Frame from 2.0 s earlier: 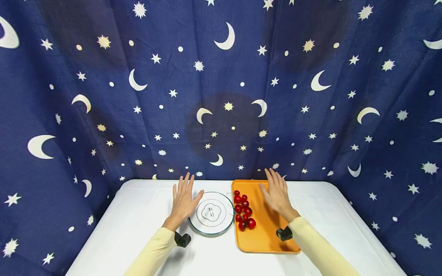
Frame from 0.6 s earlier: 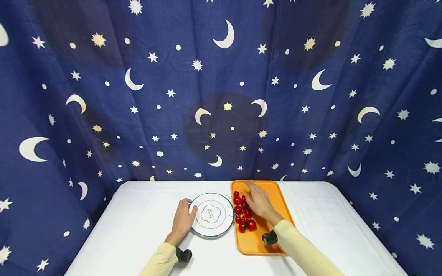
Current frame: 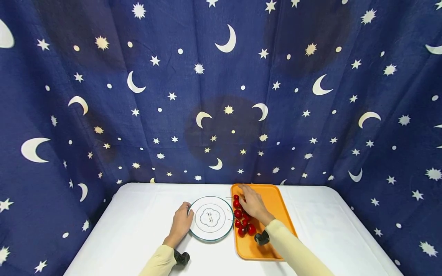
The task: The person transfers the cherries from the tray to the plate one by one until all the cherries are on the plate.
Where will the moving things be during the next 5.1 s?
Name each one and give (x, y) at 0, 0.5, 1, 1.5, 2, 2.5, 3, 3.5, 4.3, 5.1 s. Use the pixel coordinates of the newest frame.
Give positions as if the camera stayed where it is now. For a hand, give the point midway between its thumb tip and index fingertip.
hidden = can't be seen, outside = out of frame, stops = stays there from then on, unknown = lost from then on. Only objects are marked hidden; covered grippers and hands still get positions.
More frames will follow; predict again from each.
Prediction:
small red cherry: (236, 197) (236, 197) hidden hidden hidden hidden hidden hidden hidden (220, 206)
right hand: (246, 192) (243, 190) (241, 195) (238, 196) (235, 199) (236, 202) (237, 202) (240, 194) (236, 199) (228, 201)

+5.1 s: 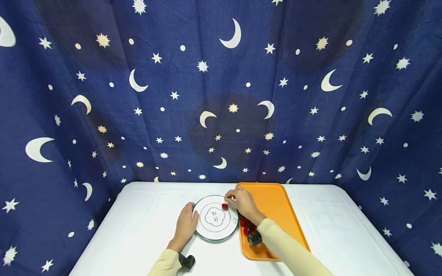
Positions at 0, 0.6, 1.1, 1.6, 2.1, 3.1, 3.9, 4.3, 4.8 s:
small red cherry: (224, 206) (225, 207) (206, 210) stops
large red cherry: (243, 213) (243, 213) (243, 213) hidden hidden hidden (236, 203) (214, 209) (214, 209)
right hand: (232, 201) (234, 202) (240, 199) (238, 208) (239, 214) (242, 214) (244, 196) (242, 198) (245, 201)

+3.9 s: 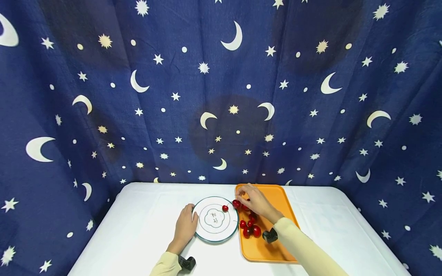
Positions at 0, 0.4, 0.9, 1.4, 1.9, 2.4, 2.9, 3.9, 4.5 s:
large red cherry: (236, 204) (214, 210) stops
small red cherry: (243, 224) (243, 224) (243, 224) (243, 224) (243, 224) (243, 224) (239, 210) (223, 212) (223, 212)
right hand: (244, 197) (242, 200) (245, 202) (242, 213) (242, 223) (240, 222) (243, 207) (244, 205) (250, 204)

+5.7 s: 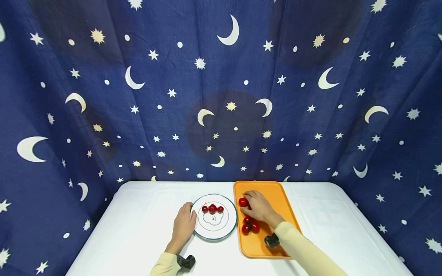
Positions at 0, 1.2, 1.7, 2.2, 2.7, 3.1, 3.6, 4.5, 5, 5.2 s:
small red cherry: hidden hidden hidden hidden (247, 202) (241, 200) (231, 206) (223, 215) stops
right hand: (250, 204) (252, 198) (251, 200) (254, 198) (252, 195) (248, 198) (241, 203) (244, 203) (250, 208) (251, 209)

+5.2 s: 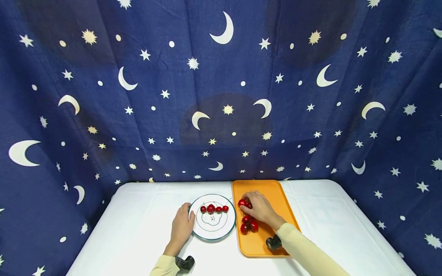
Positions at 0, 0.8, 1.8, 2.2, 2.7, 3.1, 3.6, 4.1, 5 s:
large bright red cherry: (242, 203) (236, 201) (226, 206) stops
red cherry: (250, 204) (250, 204) (250, 204) (250, 204) (250, 204) (250, 204) (250, 201) (244, 198) (230, 197)
right hand: (249, 204) (243, 202) (235, 208) (242, 204) (253, 202) (254, 205) (251, 203) (247, 200) (234, 199)

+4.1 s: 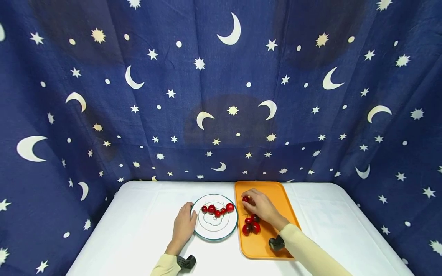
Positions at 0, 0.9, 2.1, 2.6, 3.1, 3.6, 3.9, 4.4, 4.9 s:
red cherry: (247, 199) (233, 198) (226, 204) stops
right hand: (249, 201) (237, 200) (238, 204) (250, 204) (251, 215) stops

